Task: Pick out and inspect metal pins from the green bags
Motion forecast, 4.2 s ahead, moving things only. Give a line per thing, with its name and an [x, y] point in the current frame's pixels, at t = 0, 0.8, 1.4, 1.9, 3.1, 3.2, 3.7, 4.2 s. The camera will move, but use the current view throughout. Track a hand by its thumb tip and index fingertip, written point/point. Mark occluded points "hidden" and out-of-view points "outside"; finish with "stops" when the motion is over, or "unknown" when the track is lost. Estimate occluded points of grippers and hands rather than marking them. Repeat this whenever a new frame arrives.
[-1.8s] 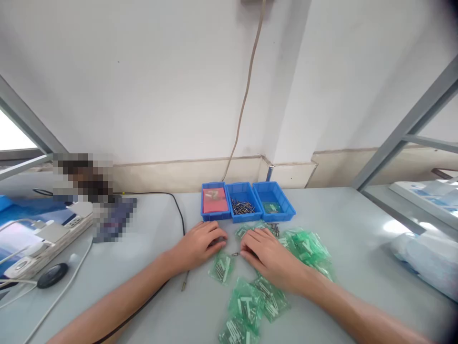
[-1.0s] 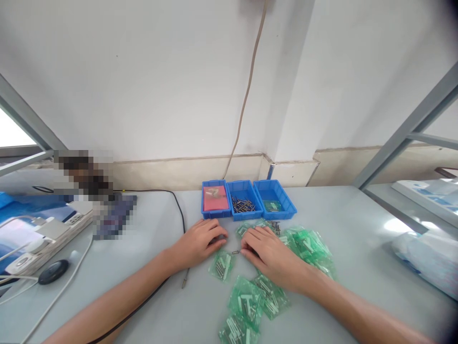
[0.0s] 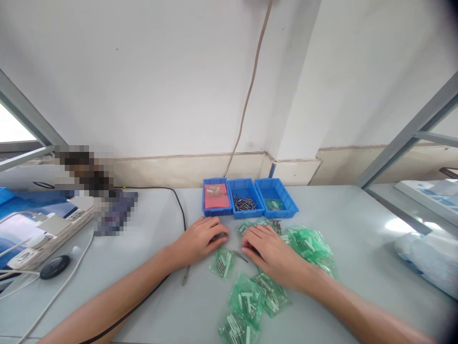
small metal pin: [240, 256] [240, 256] [239, 257] [239, 245] [252, 220] [252, 220] [251, 227] [250, 225]
green plastic bag of pins: [247, 299] [247, 299] [246, 296] [243, 279] stops
right hand: [245, 247]/[248, 253] [247, 245]/[248, 252] [239, 271]/[243, 260] [247, 245]/[249, 253] [255, 220]/[250, 227] [254, 221]/[251, 226] [253, 227]/[255, 232] [253, 225]/[254, 229]

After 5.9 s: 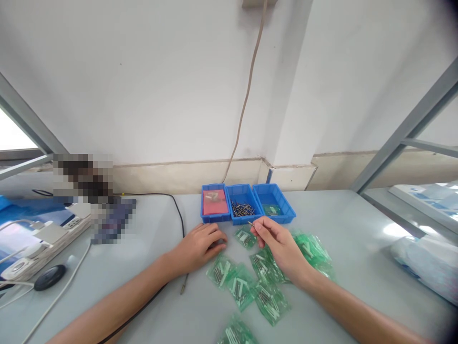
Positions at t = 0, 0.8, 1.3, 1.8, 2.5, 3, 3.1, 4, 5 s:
right hand: [256, 222]/[255, 235] [251, 231]/[254, 234] [251, 231]/[253, 235] [252, 229]/[253, 235] [252, 228]/[253, 235] [252, 229]/[252, 238] [253, 228]/[252, 235] [256, 224]/[255, 238] [255, 224]/[256, 240]

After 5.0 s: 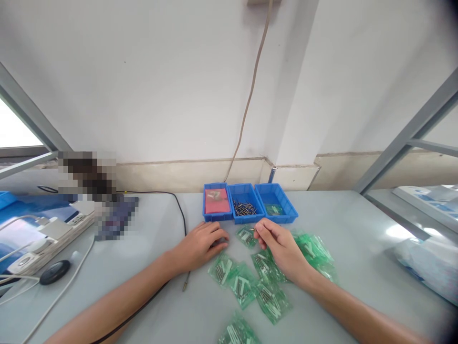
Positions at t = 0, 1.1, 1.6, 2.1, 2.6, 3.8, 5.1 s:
right hand: [257, 223]/[258, 239] [253, 228]/[253, 243] [252, 229]/[253, 245] stops

